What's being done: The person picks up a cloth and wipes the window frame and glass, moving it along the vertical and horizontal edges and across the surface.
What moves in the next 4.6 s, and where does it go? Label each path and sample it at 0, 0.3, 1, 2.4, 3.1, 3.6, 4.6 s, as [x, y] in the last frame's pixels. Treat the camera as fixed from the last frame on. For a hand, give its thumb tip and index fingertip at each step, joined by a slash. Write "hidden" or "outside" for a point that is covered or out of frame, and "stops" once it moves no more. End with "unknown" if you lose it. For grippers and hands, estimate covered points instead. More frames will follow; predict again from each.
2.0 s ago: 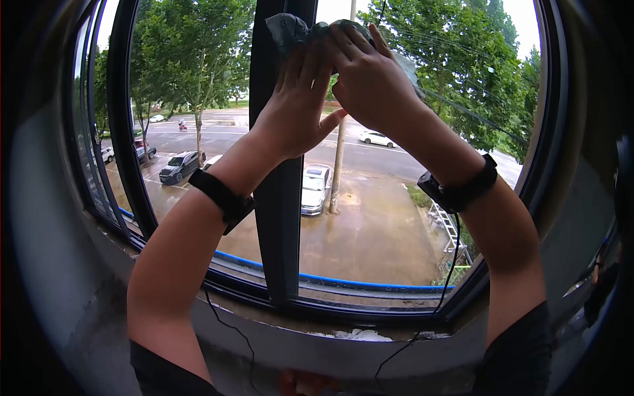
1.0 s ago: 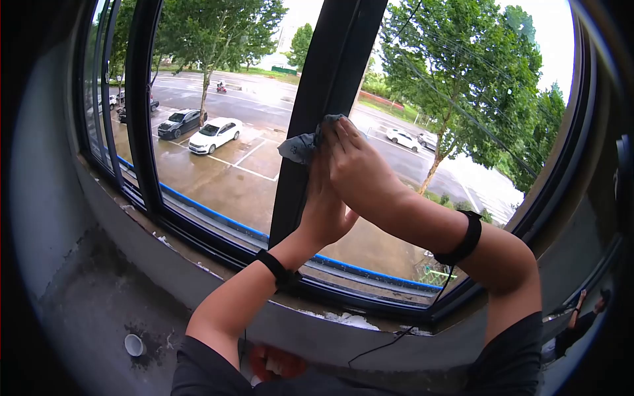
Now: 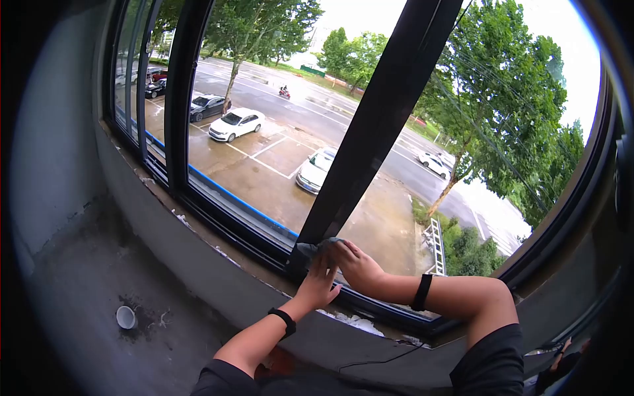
grey-blue cloth: [321, 247] [347, 234] [469, 76] outside [479, 2] [475, 15] [566, 76]
left hand: [341, 287]/[334, 258] [365, 279]/[361, 246] [450, 152]/[475, 99] [478, 47]/[498, 11] [468, 69]/[485, 21] unknown
right hand: [345, 271]/[331, 249] [372, 261]/[361, 236] [471, 126]/[480, 85] [484, 17]/outside [468, 29]/[479, 3] [470, 55]/[478, 19] [554, 100]/[565, 75]

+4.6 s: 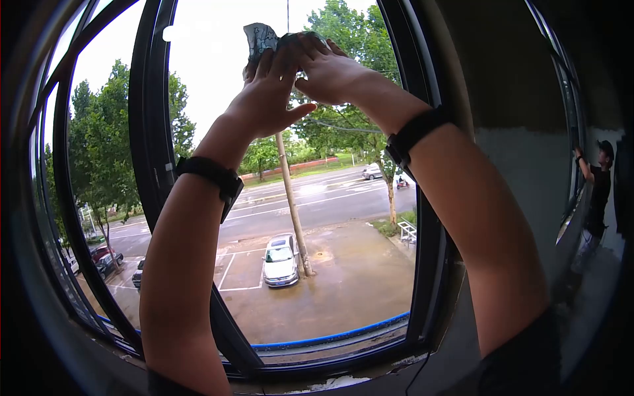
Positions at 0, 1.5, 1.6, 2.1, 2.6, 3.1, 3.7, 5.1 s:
grey-blue cloth: [282, 43] [241, 57] [225, 62] [172, 85] [176, 90] [243, 62] [323, 37] [241, 47]
left hand: [309, 107]/[299, 53] [269, 114]/[255, 65] [253, 117]/[240, 69] [204, 139]/[187, 94] [211, 146]/[190, 98] [270, 125]/[258, 71] [338, 94]/[333, 47] [257, 101]/[247, 53]
right hand: [291, 80]/[289, 41] [250, 93]/[253, 49] [234, 97]/[237, 52] [181, 123]/[179, 77] [190, 131]/[183, 86] [250, 104]/[251, 60] unknown

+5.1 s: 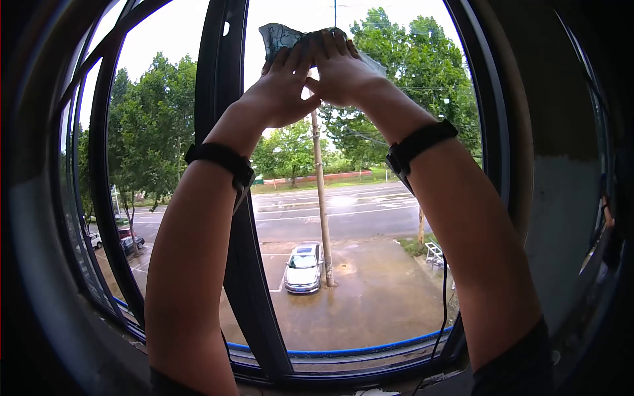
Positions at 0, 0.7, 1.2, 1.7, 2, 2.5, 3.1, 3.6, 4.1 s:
grey-blue cloth: [305, 42] [258, 63] [263, 115] [278, 235] [289, 297] [292, 349] [321, 362] [392, 341] [451, 314]
left hand: [318, 98]/[311, 48] [265, 124]/[266, 98] [271, 191]/[268, 135] [292, 300]/[281, 253] [303, 348]/[294, 310] [319, 383]/[303, 355] [353, 393]/[335, 364] [403, 379]/[401, 350] [448, 352]/[453, 326]
right hand: [300, 79]/[312, 35] [253, 101]/[266, 52] [265, 169]/[272, 115] [282, 281]/[282, 238] [296, 331]/[292, 299] [305, 371]/[291, 352] [336, 382]/[322, 366] [401, 366]/[400, 343] [448, 338]/[459, 315]

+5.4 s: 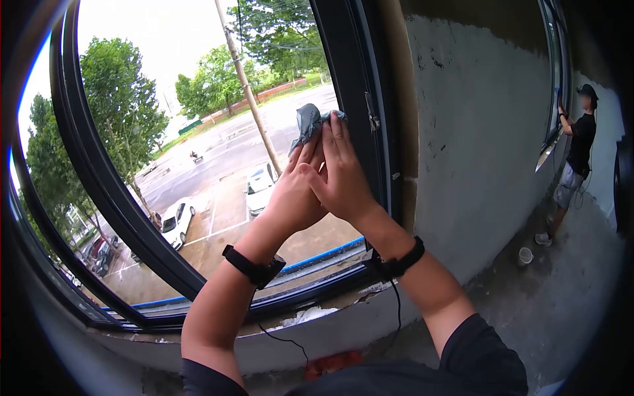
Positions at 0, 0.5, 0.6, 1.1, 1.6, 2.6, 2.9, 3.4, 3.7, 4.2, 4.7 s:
grey-blue cloth: [314, 121] [296, 64] [291, 51] [264, 1] outside [257, 30] [273, 57] [299, 147] [306, 205] [288, 249] [246, 273]
left hand: [333, 190]/[336, 149] [310, 152]/[322, 105] [305, 140]/[318, 88] [289, 84]/[290, 30] [280, 38]/outside [278, 116]/[278, 56] [286, 146]/[287, 90] [308, 216]/[312, 169] [323, 252]/[319, 218] [310, 279]/[301, 255] [276, 295]/[261, 276]
right hand: [302, 166]/[327, 124] [280, 109]/[313, 69] [275, 95]/[308, 56] [255, 30]/outside outside [256, 72]/[287, 24] [271, 102]/[298, 53] unknown

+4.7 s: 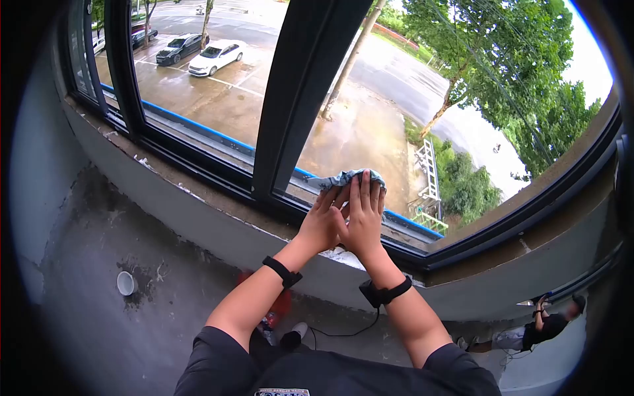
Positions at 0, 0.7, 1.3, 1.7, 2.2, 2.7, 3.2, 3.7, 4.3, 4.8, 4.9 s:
grey-blue cloth: [345, 179] [276, 187] [368, 225] [406, 244] [416, 242] [416, 230] [414, 219] [385, 209] [354, 198] [308, 174] [312, 173]
black-framed sliding window sash: [461, 45] [461, 45] [461, 45] [461, 45] [461, 45] [461, 45] [459, 74] [446, 72] [423, 59] outside outside
left hand: [344, 221]/[352, 194] [306, 224]/[290, 191] [355, 258]/[371, 237] [382, 266]/[400, 252] [390, 261]/[406, 248] [390, 251]/[405, 235] [381, 242]/[401, 224] [357, 228]/[380, 215] [333, 218]/[353, 207] [303, 211]/[313, 183] [306, 212]/[316, 183]
right hand: [330, 209]/[353, 176] [272, 214]/[279, 184] [352, 245]/[378, 228] [395, 258]/[414, 249] [409, 264]/[426, 253] [405, 254]/[426, 239] [418, 243]/[433, 229] [396, 240]/[406, 220] [364, 229]/[373, 206] [322, 210]/[327, 183] [324, 209]/[330, 183]

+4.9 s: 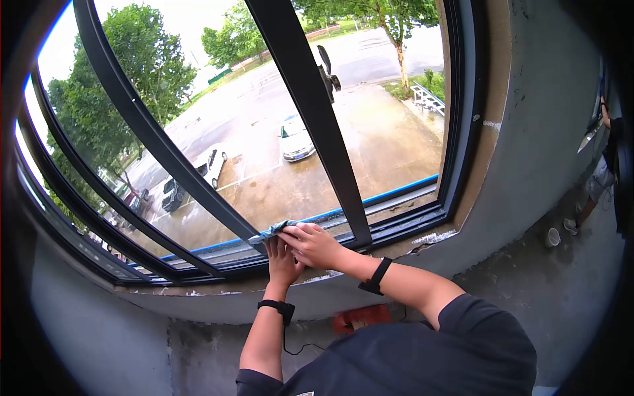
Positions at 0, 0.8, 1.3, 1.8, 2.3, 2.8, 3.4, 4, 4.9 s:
grey-blue cloth: [274, 231] [273, 162] [233, 87] [216, 55] [249, 117] [280, 168] [318, 210] [297, 187] [199, 33]
black-framed sliding window sash: [173, 99] [160, 92] stops
left hand: [304, 254]/[289, 232] [305, 203]/[291, 172] [279, 147]/[256, 98] [277, 118]/[247, 65] [297, 166]/[273, 124] [316, 205]/[299, 173] [339, 241]/[329, 214] [326, 226]/[311, 195] [261, 93]/[227, 42]
right hand: [295, 250]/[280, 232] [292, 204]/[281, 170] [245, 163]/[232, 108] [223, 129]/[223, 69] [254, 178]/[252, 126] [286, 220]/[280, 180] [320, 251]/[319, 219] [301, 236]/[298, 199] [209, 103]/[206, 41]

